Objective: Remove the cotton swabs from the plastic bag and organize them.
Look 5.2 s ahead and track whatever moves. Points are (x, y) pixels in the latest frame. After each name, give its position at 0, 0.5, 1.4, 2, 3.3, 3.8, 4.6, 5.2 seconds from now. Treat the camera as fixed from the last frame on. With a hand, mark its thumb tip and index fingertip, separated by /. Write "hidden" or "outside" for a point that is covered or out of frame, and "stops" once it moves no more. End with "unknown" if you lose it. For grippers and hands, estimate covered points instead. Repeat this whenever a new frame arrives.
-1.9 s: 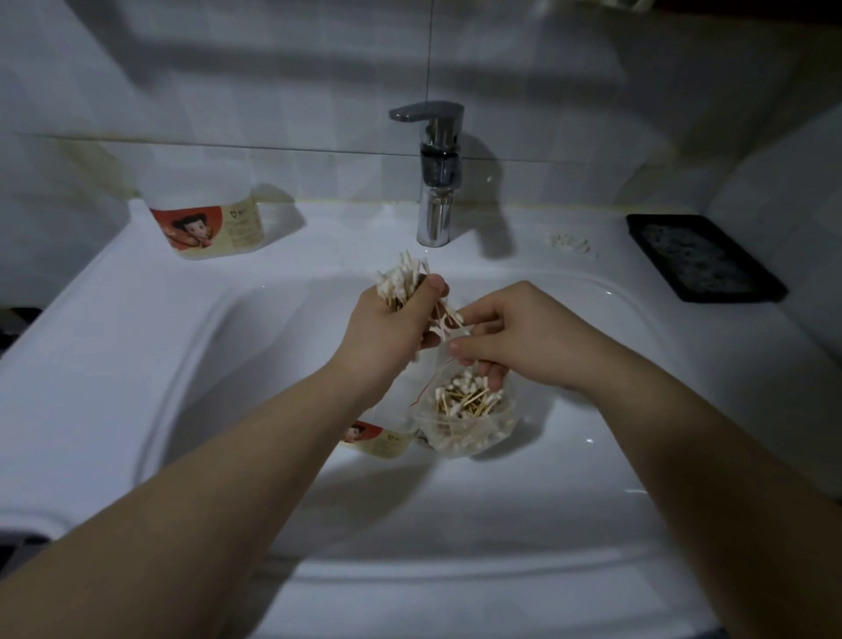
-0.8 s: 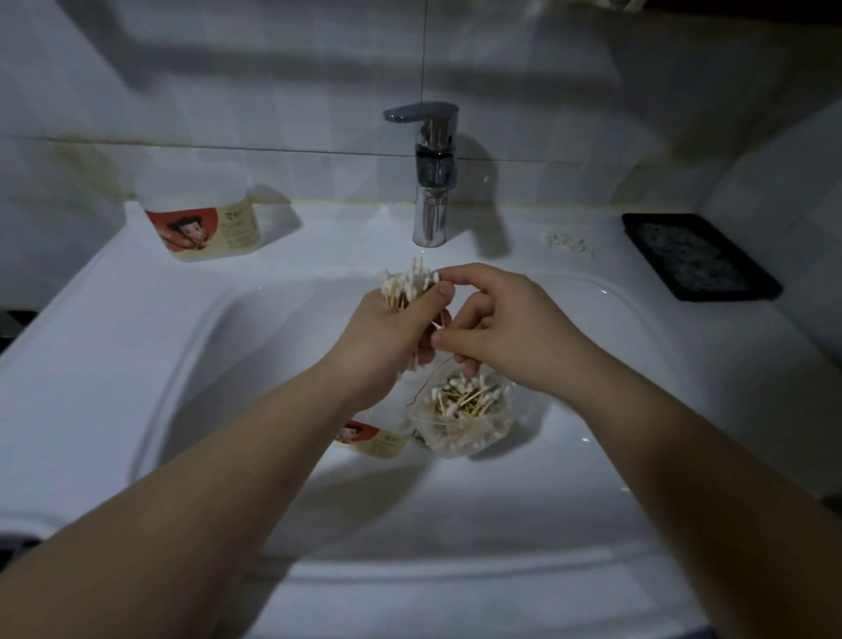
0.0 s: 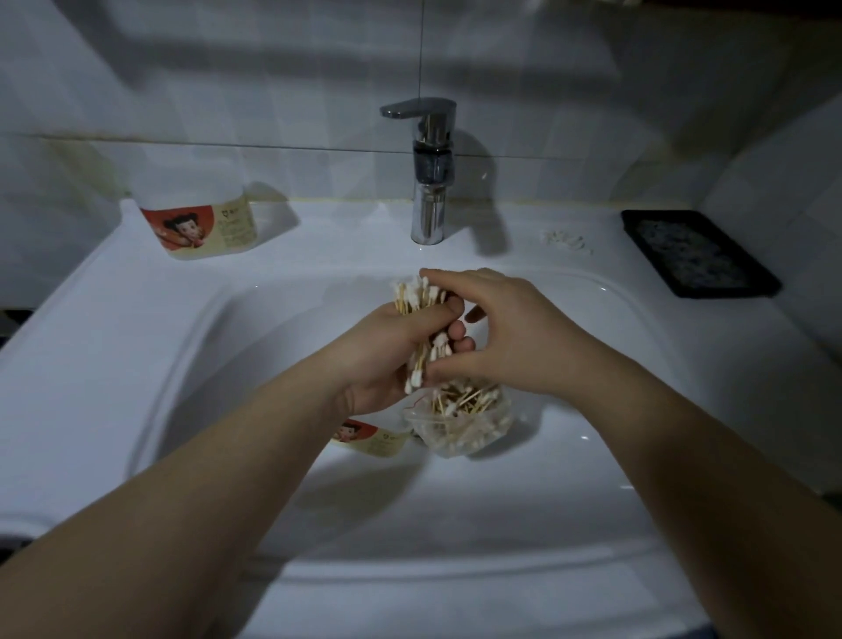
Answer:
bundle of cotton swabs: (422, 324) (428, 323) (387, 309) (408, 320) (409, 311) (385, 292) (406, 295) (404, 297)
clear plastic bag of cotton swabs: (459, 415) (459, 415) (458, 405) (459, 405) (474, 401) (473, 399) (470, 411) (465, 411)
small bunch of cotton swabs: hidden hidden hidden hidden (471, 333) (486, 353) (472, 374) (476, 331)
left hand: (463, 304)/(462, 320) (465, 313)/(458, 330) (428, 266)/(418, 298) (444, 321)/(438, 335) (440, 337)/(441, 329) (415, 304)/(420, 298) (430, 299)/(426, 308) (423, 302)/(424, 312)
right hand: (425, 372)/(418, 262) (431, 366)/(406, 266) (447, 396)/(443, 383) (455, 373)/(460, 378) (460, 317)/(449, 317) (488, 371)/(441, 351) (470, 398)/(444, 377) (461, 329)/(453, 328)

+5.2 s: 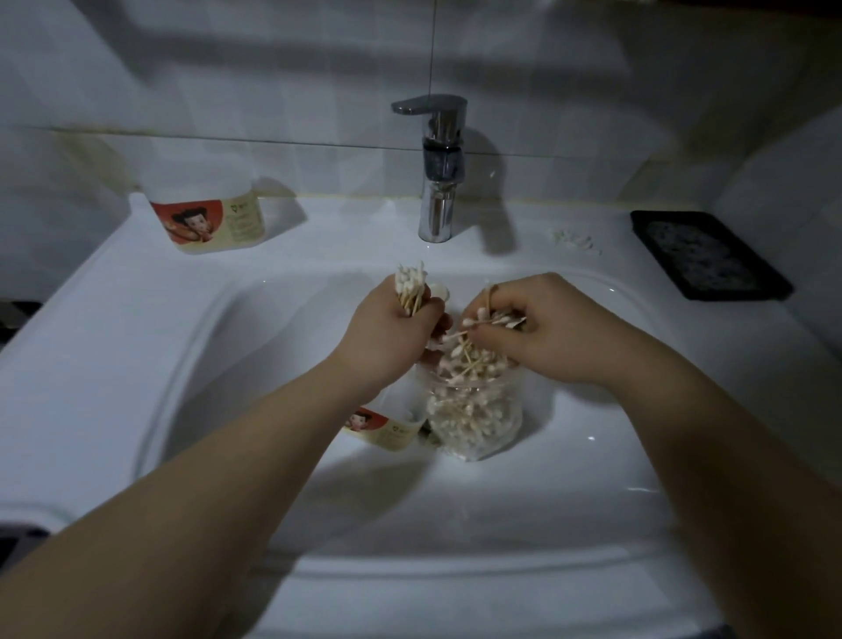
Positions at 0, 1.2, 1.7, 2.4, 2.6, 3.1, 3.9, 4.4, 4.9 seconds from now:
bundle of cotton swabs: (412, 294) (413, 294) (400, 285) (411, 291) (385, 274) (419, 297) (434, 304) (435, 304) (405, 273)
small bunch of cotton swabs: (484, 329) (491, 320) (484, 330) (490, 337) (491, 326) (495, 302) (497, 301) (507, 296) (475, 359)
left hand: (431, 300)/(432, 309) (434, 312)/(442, 301) (434, 294)/(435, 279) (442, 282)/(439, 313) (412, 260)/(422, 281) (476, 306)/(462, 322) (464, 315)/(476, 329) (462, 333)/(454, 325) (443, 289)/(457, 298)
right hand: (469, 327)/(461, 326) (469, 327)/(466, 318) (452, 340)/(463, 338) (460, 337)/(460, 336) (467, 337)/(463, 320) (482, 296)/(483, 279) (491, 296)/(490, 282) (502, 284)/(505, 269) (446, 366)/(442, 344)

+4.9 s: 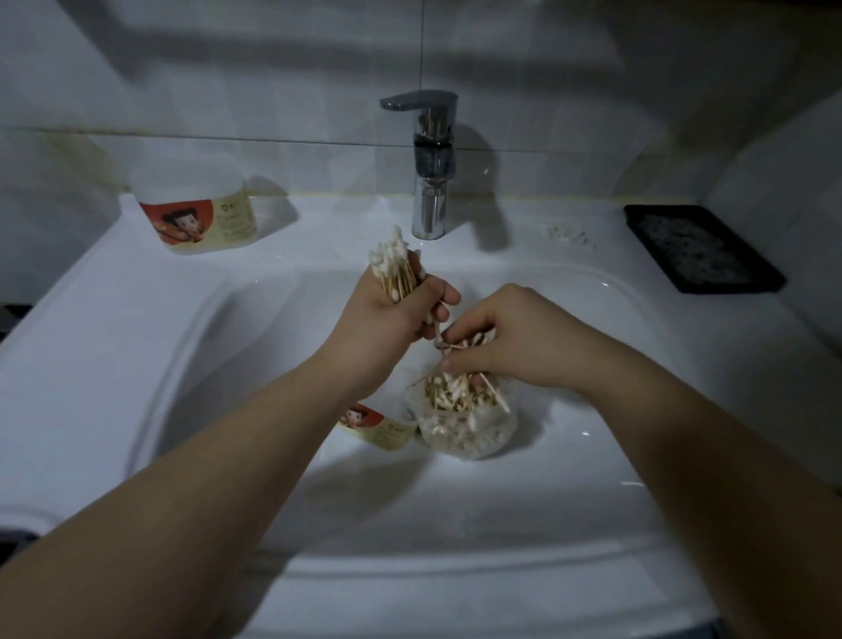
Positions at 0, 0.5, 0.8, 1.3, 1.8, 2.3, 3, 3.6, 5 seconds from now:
bundle of cotton swabs: (396, 270) (384, 274) (417, 291) (426, 292) (422, 294) (427, 296) (430, 301) (406, 289) (418, 296)
small bunch of cotton swabs: (468, 356) (475, 335) (480, 336) (485, 295) (476, 309) (488, 315) (490, 309) (495, 292) (504, 289)
left hand: (435, 286)/(449, 295) (420, 268)/(422, 278) (447, 295)/(448, 312) (465, 300)/(473, 298) (446, 318)/(461, 326) (451, 307)/(458, 308) (463, 309)/(467, 321) (443, 279)/(441, 305) (455, 298)/(450, 309)
right hand: (439, 364)/(436, 341) (453, 320)/(454, 333) (451, 327)/(446, 331) (463, 273)/(462, 253) (472, 305)/(464, 288) (474, 300)/(468, 288) (478, 299)/(469, 288) (504, 274)/(501, 260) (482, 276)/(478, 255)

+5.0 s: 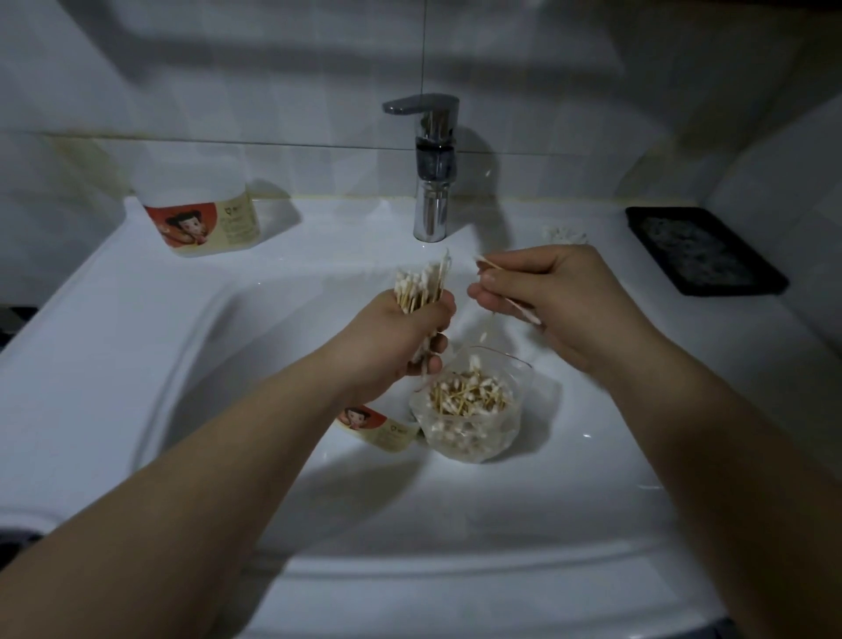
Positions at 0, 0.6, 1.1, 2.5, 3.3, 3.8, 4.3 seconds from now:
bundle of cotton swabs: (420, 298) (433, 313) (412, 293) (432, 306) (429, 314) (429, 313) (432, 322)
left hand: (456, 300)/(452, 311) (478, 324)/(475, 328) (457, 283)/(446, 297) (471, 310)/(475, 313) (473, 307)/(488, 306) (471, 310)/(481, 314) (471, 322)/(479, 325)
right hand: (484, 278)/(479, 257) (472, 278)/(467, 259) (467, 292)/(457, 274) (464, 287)/(451, 222) (440, 350)/(428, 249) (425, 373)/(423, 248) (423, 389)/(412, 256)

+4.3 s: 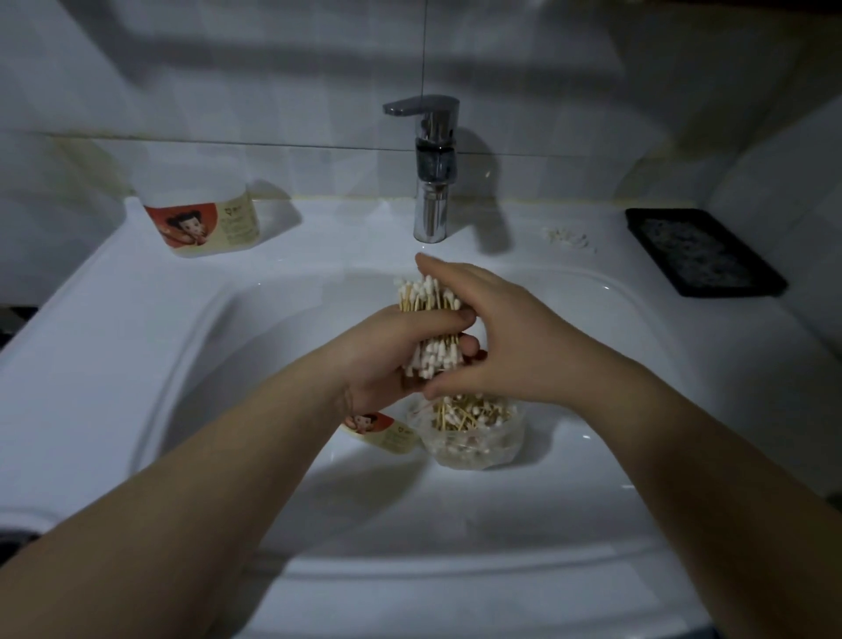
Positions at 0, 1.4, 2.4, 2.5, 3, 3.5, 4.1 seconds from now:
bundle of cotton swabs: (432, 323) (431, 314) (416, 309) stops
clear plastic bag of cotton swabs: (470, 424) (470, 424) (466, 420) (462, 421) (463, 423) (475, 425) (477, 407)
small bunch of cotton swabs: hidden hidden (467, 393) (461, 391) (471, 363) (485, 360) (482, 337)
left hand: (470, 323)/(479, 327) (465, 314)/(475, 312) (449, 311)/(448, 312) (454, 317)/(453, 315) (445, 321)/(446, 320) (451, 359)/(446, 324) (446, 336)/(442, 326)
right hand: (423, 390)/(412, 257) (416, 374)/(414, 259) (457, 396)/(465, 404) (445, 398)/(452, 410) (449, 367)/(447, 374) (466, 364)/(453, 367) (472, 334)/(458, 326)

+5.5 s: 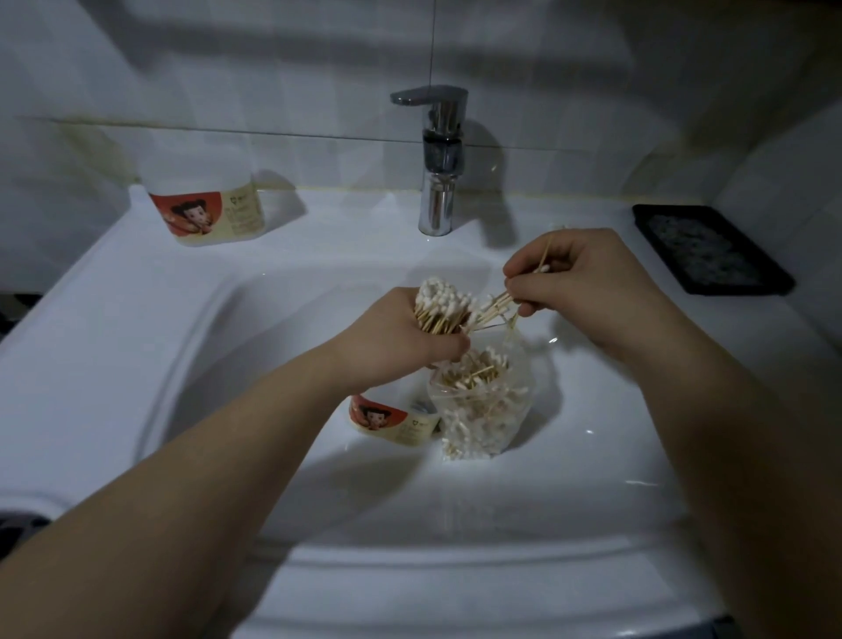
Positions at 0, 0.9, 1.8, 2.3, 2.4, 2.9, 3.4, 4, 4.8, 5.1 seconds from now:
bundle of cotton swabs: (442, 310) (387, 266) (399, 274) (416, 285) (422, 289) (422, 291) (409, 275) (422, 286) stops
small bunch of cotton swabs: (508, 298) (505, 299) (481, 343) (482, 306) (481, 306) (481, 329) (502, 295) (505, 277) (500, 302) (506, 284)
left hand: (459, 343)/(453, 336) (415, 277)/(419, 265) (438, 274)/(432, 256) (451, 288)/(453, 283) (458, 294)/(457, 298) (464, 294)/(460, 300) (439, 272)/(452, 283) (474, 308)/(455, 287) (465, 296)/(464, 304) (455, 306)/(453, 305)
right hand: (514, 288)/(508, 276) (516, 288)/(508, 275) (455, 342)/(457, 344) (467, 287)/(461, 291) (467, 289)/(461, 292) (463, 312)/(457, 322) (489, 293)/(481, 272) (491, 272)/(496, 255) (483, 294)/(488, 280) (500, 275)/(495, 256)

